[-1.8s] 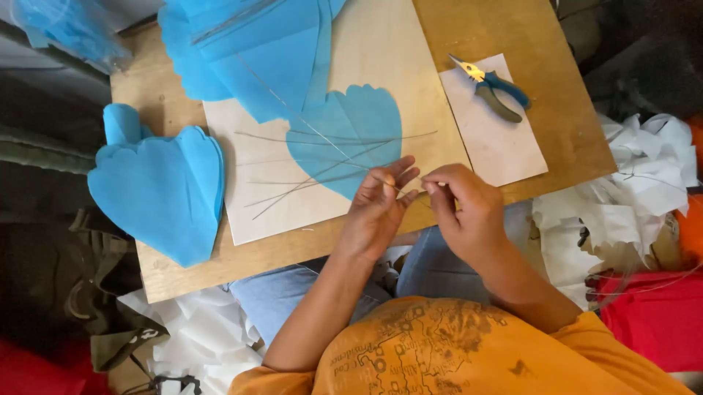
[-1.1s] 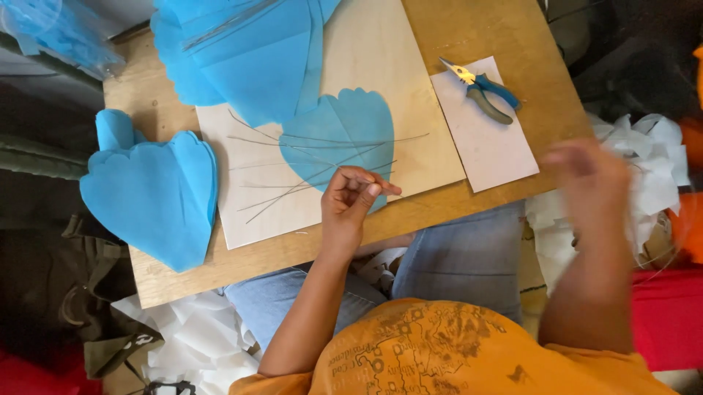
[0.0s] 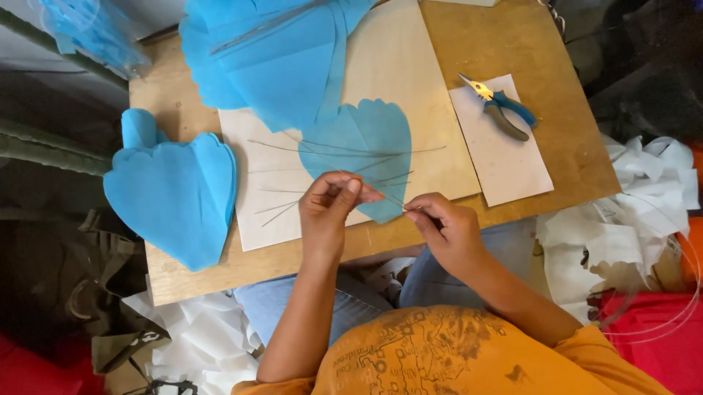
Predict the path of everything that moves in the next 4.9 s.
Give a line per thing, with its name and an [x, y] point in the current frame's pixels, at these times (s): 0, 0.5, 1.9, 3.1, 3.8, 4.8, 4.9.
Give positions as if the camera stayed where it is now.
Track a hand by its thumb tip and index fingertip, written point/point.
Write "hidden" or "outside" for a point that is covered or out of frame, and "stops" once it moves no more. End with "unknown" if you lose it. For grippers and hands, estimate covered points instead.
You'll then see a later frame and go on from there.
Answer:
long coiled thin wire: [648, 287] [647, 290] [630, 278] [630, 298] [578, 257] [584, 246] [587, 250]
short thin wire piece: [354, 178] [335, 170] [359, 164] [380, 206] [363, 193] [368, 194] [372, 195]
left hand: [356, 183]/[355, 180] [349, 184]/[351, 181] [376, 194]/[375, 189] [373, 207]/[370, 200] [341, 177]/[345, 173] [350, 181]/[354, 181] [360, 184]/[364, 184]
right hand: [410, 211]/[405, 206] [405, 216]/[394, 207] [402, 223]/[388, 215] [403, 228]/[394, 225] [393, 217]/[381, 206] stops

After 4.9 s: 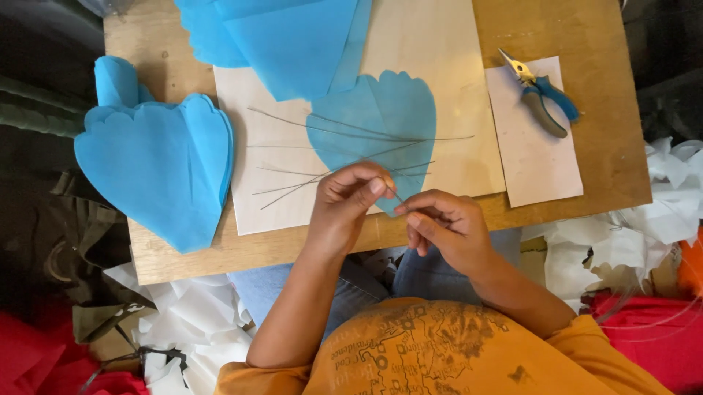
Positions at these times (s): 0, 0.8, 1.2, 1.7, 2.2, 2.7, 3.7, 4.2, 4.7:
long coiled thin wire: [650, 296] [668, 314] [688, 329] outside outside [698, 334] [671, 298] [669, 305] [670, 305]
short thin wire piece: [393, 194] [405, 204] [324, 157] [422, 230] [413, 225] [416, 216] [307, 250] [303, 255] [310, 258]
left hand: [382, 181]/[386, 180] [404, 202]/[405, 191] [320, 164]/[327, 157] [395, 236]/[417, 232] [389, 227]/[406, 221] [398, 228]/[411, 221] [391, 228]/[400, 219] [377, 224]/[395, 218] [379, 229]/[402, 221]
right hand: [410, 217]/[402, 212] [406, 217]/[403, 212] [463, 172]/[457, 177] [432, 216]/[427, 218] [430, 219]/[426, 221] [430, 209]/[423, 209] [420, 213]/[414, 208] [424, 212]/[420, 214] [425, 213]/[425, 215]

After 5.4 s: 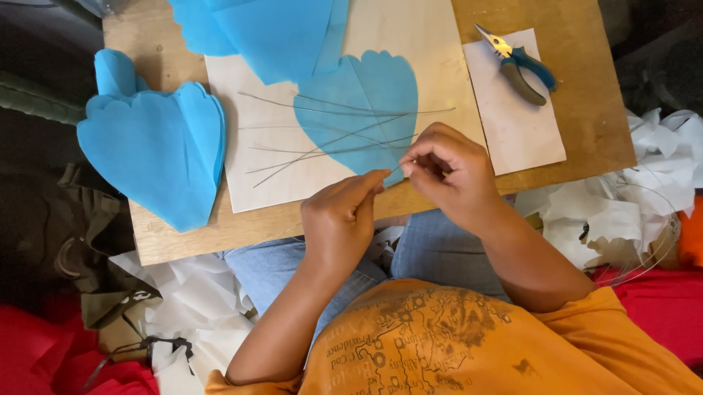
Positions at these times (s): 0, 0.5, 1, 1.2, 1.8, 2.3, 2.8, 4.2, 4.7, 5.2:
long coiled thin wire: [637, 241] [674, 291] [687, 312] [687, 307] [674, 298] [674, 307] outside outside stops
short thin wire piece: [390, 172] [389, 126] [381, 151] [382, 152] [387, 157] [379, 162] [398, 171] [417, 160] [409, 157] [407, 158]
left hand: [373, 183]/[384, 173] [374, 123]/[375, 115] [361, 134]/[356, 120] [372, 142]/[364, 129] [386, 154]/[375, 145] [374, 153]/[366, 147] [361, 122]/[351, 114] [402, 150]/[400, 142] [397, 147]/[396, 138] [394, 147]/[393, 142]
right hand: [402, 161]/[403, 158] [424, 131]/[421, 122] [401, 159]/[396, 155] [398, 164]/[393, 157] [397, 164]/[391, 161] [389, 169]/[383, 169] [379, 140]/[373, 139] [373, 108]/[370, 112] [379, 109]/[371, 115] [370, 116]/[362, 122]

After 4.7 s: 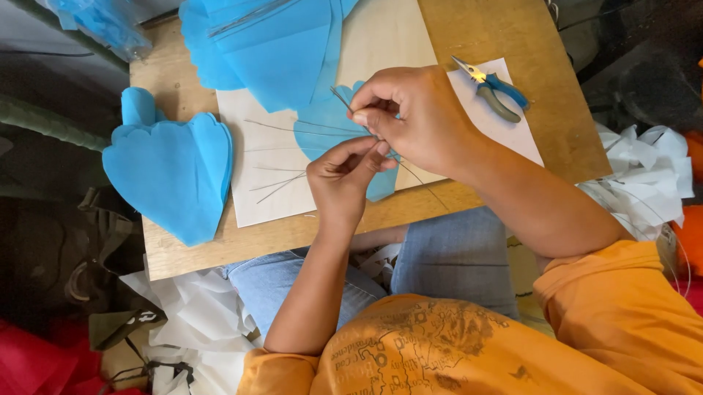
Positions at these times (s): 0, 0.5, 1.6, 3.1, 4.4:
long coiled thin wire: [668, 247] [664, 248] [653, 249] [633, 237] [578, 219]
short thin wire piece: [393, 156] [392, 156] [365, 135] [379, 136] [351, 133]
left hand: [383, 148]/[382, 141] [380, 148]/[379, 144] [371, 139]/[364, 139] [406, 155]/[403, 152] [381, 145]/[379, 143]
right hand: [365, 113]/[357, 118] [357, 119]/[350, 124] [396, 148]/[386, 156] [428, 131]/[420, 129] [428, 172]/[427, 165]

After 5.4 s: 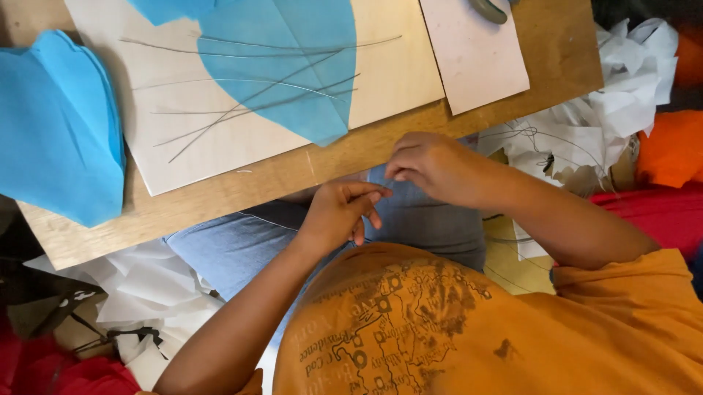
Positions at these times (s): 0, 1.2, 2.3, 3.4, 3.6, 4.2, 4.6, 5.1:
needle-nose pliers with blue and grey handles: [489, 9] hidden [439, 211] [442, 214] [434, 210] [419, 192] [462, 175] [409, 215]
long coiled thin wire: [560, 170] [533, 168] [572, 216] [549, 202] [557, 203] [563, 221] [595, 214] [573, 203]
short thin wire piece: [297, 227] [300, 218] [324, 228] [327, 230] [323, 230] [306, 231] [281, 223] [232, 59]
short thin wire piece: hidden hidden hidden hidden hidden hidden [279, 226] [228, 53]
left hand: [377, 198]/[389, 193] [386, 207]/[400, 201] [404, 218]/[419, 205] [401, 216]/[417, 202] [396, 215]/[413, 201] [383, 207]/[397, 193] [350, 187]/[365, 176] [372, 96]/[378, 70]

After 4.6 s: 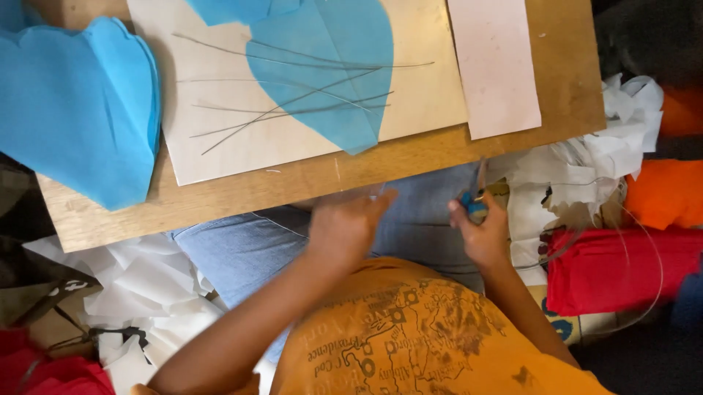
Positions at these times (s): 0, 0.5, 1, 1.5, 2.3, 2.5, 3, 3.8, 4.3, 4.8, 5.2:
needle-nose pliers with blue and grey handles: [475, 202] [428, 234] [396, 262] [430, 321] [493, 135] [507, 93] stops
long coiled thin wire: [599, 247] [577, 236] [564, 264] [553, 268] [505, 262] [499, 261] [533, 262] [521, 265] [521, 265] [507, 268] [490, 298]
short thin wire piece: [297, 233] [275, 73] [273, 67] stops
short thin wire piece: [301, 234] [280, 68] [285, 74] [285, 74] [285, 74] [285, 74] [285, 74] [285, 74] [285, 74] [285, 74] hidden
left hand: [375, 202]/[390, 193] [405, 120]/[412, 98] [406, 221]/[412, 214] [371, 240]/[377, 228] [310, 256]/[316, 248] [319, 248]/[324, 242] [314, 249]/[319, 245] [264, 263]/[268, 259] [291, 272]/[297, 271] [217, 297]/[226, 291] [209, 311]/[222, 309]
right hand: [446, 204]/[452, 214] [407, 235]/[413, 228] [394, 270]/[404, 250] [424, 330]/[425, 310] unknown

